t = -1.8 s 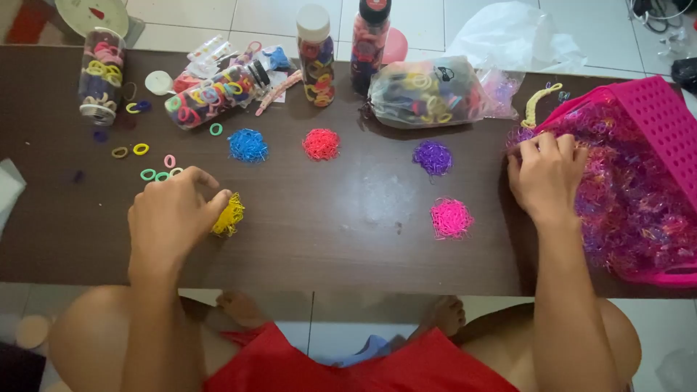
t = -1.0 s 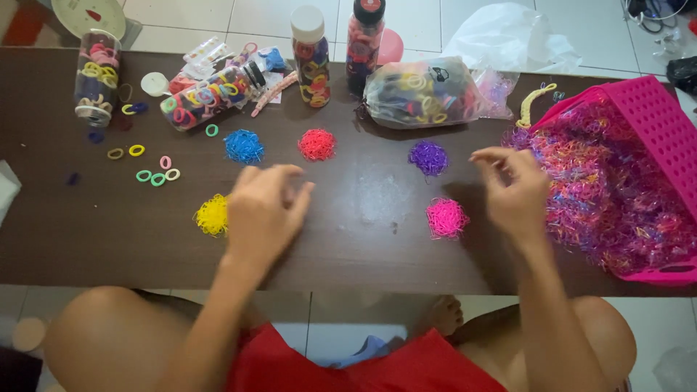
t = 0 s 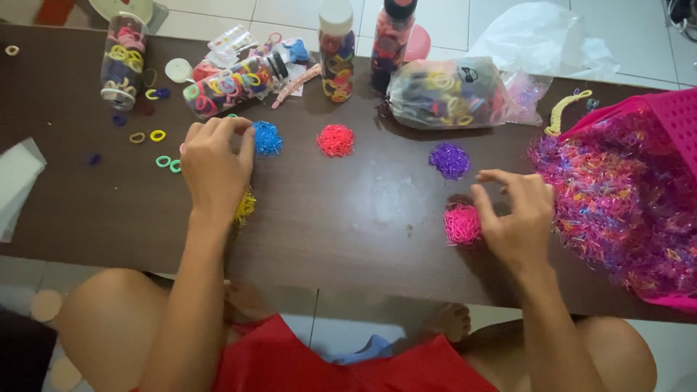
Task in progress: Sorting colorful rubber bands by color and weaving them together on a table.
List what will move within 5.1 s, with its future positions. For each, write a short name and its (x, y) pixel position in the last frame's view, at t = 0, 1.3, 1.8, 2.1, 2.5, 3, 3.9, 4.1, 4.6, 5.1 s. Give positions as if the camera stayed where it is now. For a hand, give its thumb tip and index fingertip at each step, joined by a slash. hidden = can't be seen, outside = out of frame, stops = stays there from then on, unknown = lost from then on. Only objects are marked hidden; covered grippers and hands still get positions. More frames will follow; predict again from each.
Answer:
left hand: (248, 133)/(248, 130) (356, 193)/(355, 184) stops
right hand: (478, 185)/(481, 176) (542, 175)/(542, 166) (532, 165)/(545, 158) (530, 159)/(541, 156) (524, 168)/(526, 160) (519, 171)/(530, 169) (531, 173)/(540, 169) (512, 168)/(512, 164) (517, 172)/(527, 167) (536, 171)/(550, 160)

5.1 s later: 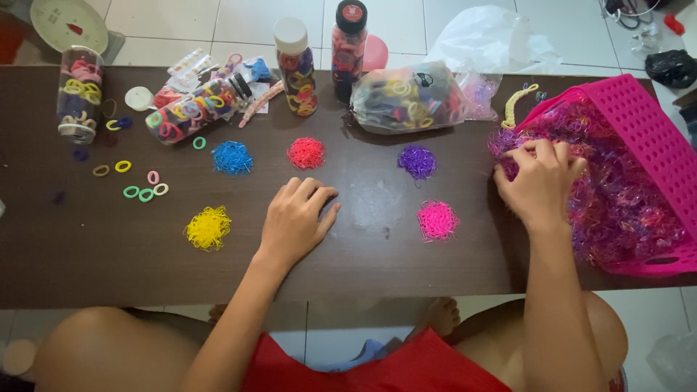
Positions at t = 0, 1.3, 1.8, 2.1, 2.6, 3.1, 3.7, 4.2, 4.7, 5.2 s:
small red rubber band: hidden hidden hidden (505, 146) (512, 144) (418, 183) (362, 202) (294, 152) hidden hidden
left hand: (334, 201)/(331, 194) (334, 201)/(331, 194) (337, 204)/(333, 195) (338, 205)/(334, 196) (339, 206)/(336, 198) (361, 212)/(359, 196) (359, 201)/(359, 202) (292, 154)/(293, 151) (298, 161)/(293, 149) (297, 161)/(294, 152)
right hand: (500, 165)/(511, 153) (482, 159)/(487, 152) (488, 159)/(490, 156) (508, 149)/(508, 148) (512, 150)/(514, 144) (421, 183)/(423, 177) (391, 211)/(394, 199) (493, 167)/(499, 159) (482, 151)/(491, 150) (469, 149)/(471, 144)

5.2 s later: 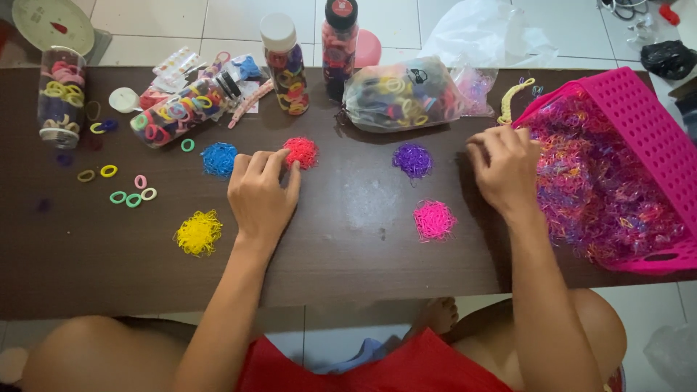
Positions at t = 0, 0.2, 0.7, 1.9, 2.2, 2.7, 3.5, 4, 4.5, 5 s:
small yellow rubber band: hidden hidden hidden hidden hidden hidden hidden hidden (461, 165) (317, 208)
left hand: (292, 163)/(288, 154) (293, 165)/(288, 154) (293, 164)/(288, 154) (327, 192)/(326, 184) (329, 192)/(327, 183) (326, 188)/(326, 180) (327, 189)/(328, 180) (327, 190)/(328, 181) (350, 201)/(350, 185) (308, 207)/(306, 206)
right hand: (470, 148)/(472, 143) (467, 155)/(471, 148) (444, 162)/(448, 160) (473, 156)/(478, 147) (460, 167)/(468, 162) (511, 164)/(509, 157) (540, 157)/(534, 152) (534, 154)/(533, 152) (465, 168)/(462, 167) (390, 218)/(389, 208)

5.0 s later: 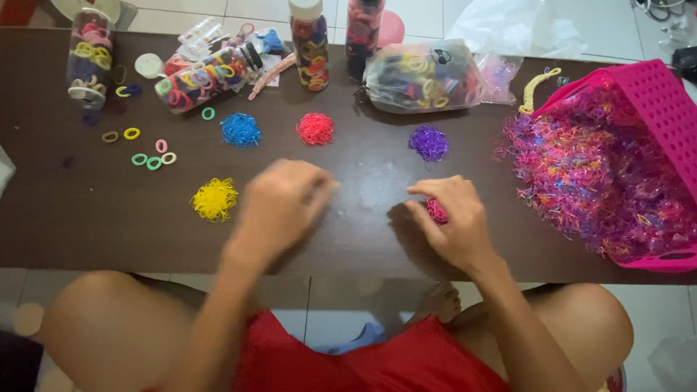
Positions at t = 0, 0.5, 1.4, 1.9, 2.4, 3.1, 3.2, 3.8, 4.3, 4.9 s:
small yellow rubber band: (337, 185) (213, 191) hidden hidden hidden hidden hidden hidden hidden hidden
small blue rubber band: hidden hidden hidden (526, 139) (392, 209) (353, 192) (303, 149) (249, 119) hidden hidden
small red rubber band: hidden hidden hidden hidden hidden hidden hidden hidden (502, 162) (466, 172)
left hand: (328, 183)/(327, 182) (203, 195)/(197, 199) (308, 196)/(298, 194) (317, 200)/(309, 197) (386, 212)/(389, 203) (351, 190)/(348, 195) (297, 147)/(294, 149) (244, 125)/(242, 111) (350, 180)/(353, 171) (385, 192)/(386, 175)
right hand: (409, 201)/(409, 190) (507, 155)/(507, 147) (519, 153)/(527, 145) (532, 146)/(532, 132) (401, 215)/(397, 206) (392, 213)/(393, 205) (414, 195)/(416, 188) (548, 155)/(544, 143) (507, 165)/(515, 156) (470, 177)/(469, 175)

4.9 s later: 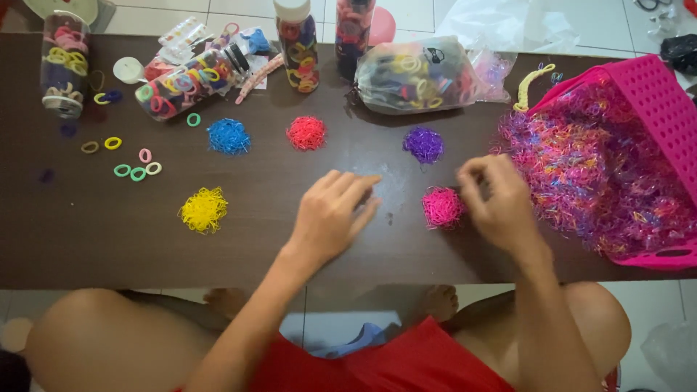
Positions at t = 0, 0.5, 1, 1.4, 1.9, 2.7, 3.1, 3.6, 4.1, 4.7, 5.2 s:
small red rubber band: (460, 173) (377, 181) (305, 124) hidden hidden hidden hidden hidden hidden hidden hidden
left hand: (378, 197)/(379, 180) (373, 181)/(372, 183) (301, 127)/(301, 123) (309, 130)/(310, 115) (311, 133)/(310, 124) (310, 134)/(310, 127) (309, 135)/(308, 128) stops
right hand: (464, 178)/(463, 176) (423, 202)/(421, 193) (544, 152)/(534, 136) (523, 139)/(527, 134) (518, 131)/(525, 129) (514, 129)/(514, 124) (510, 130)/(510, 127) (532, 130)/(528, 127) (518, 127)/(522, 124) (490, 132)/(494, 129) (488, 138)/(494, 132)

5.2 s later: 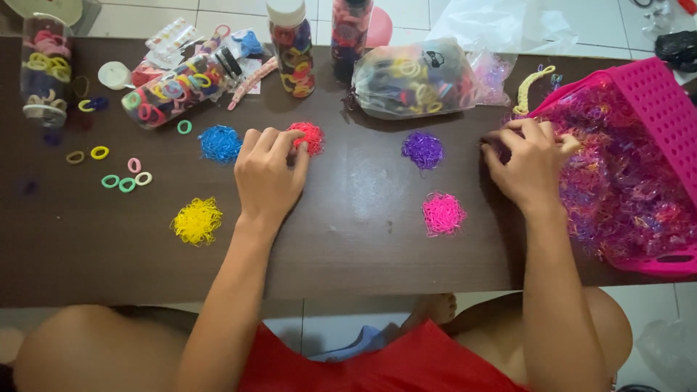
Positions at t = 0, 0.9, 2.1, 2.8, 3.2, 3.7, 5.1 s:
left hand: (299, 146)/(300, 138) (300, 145)/(300, 140) (298, 145)/(299, 138) (344, 195)/(345, 186) stops
right hand: (485, 144)/(491, 138) (510, 139)/(512, 140) (531, 149)/(529, 135) (494, 161)/(503, 156) (477, 182)/(476, 182) (545, 157)/(538, 152) (546, 133)/(547, 139)

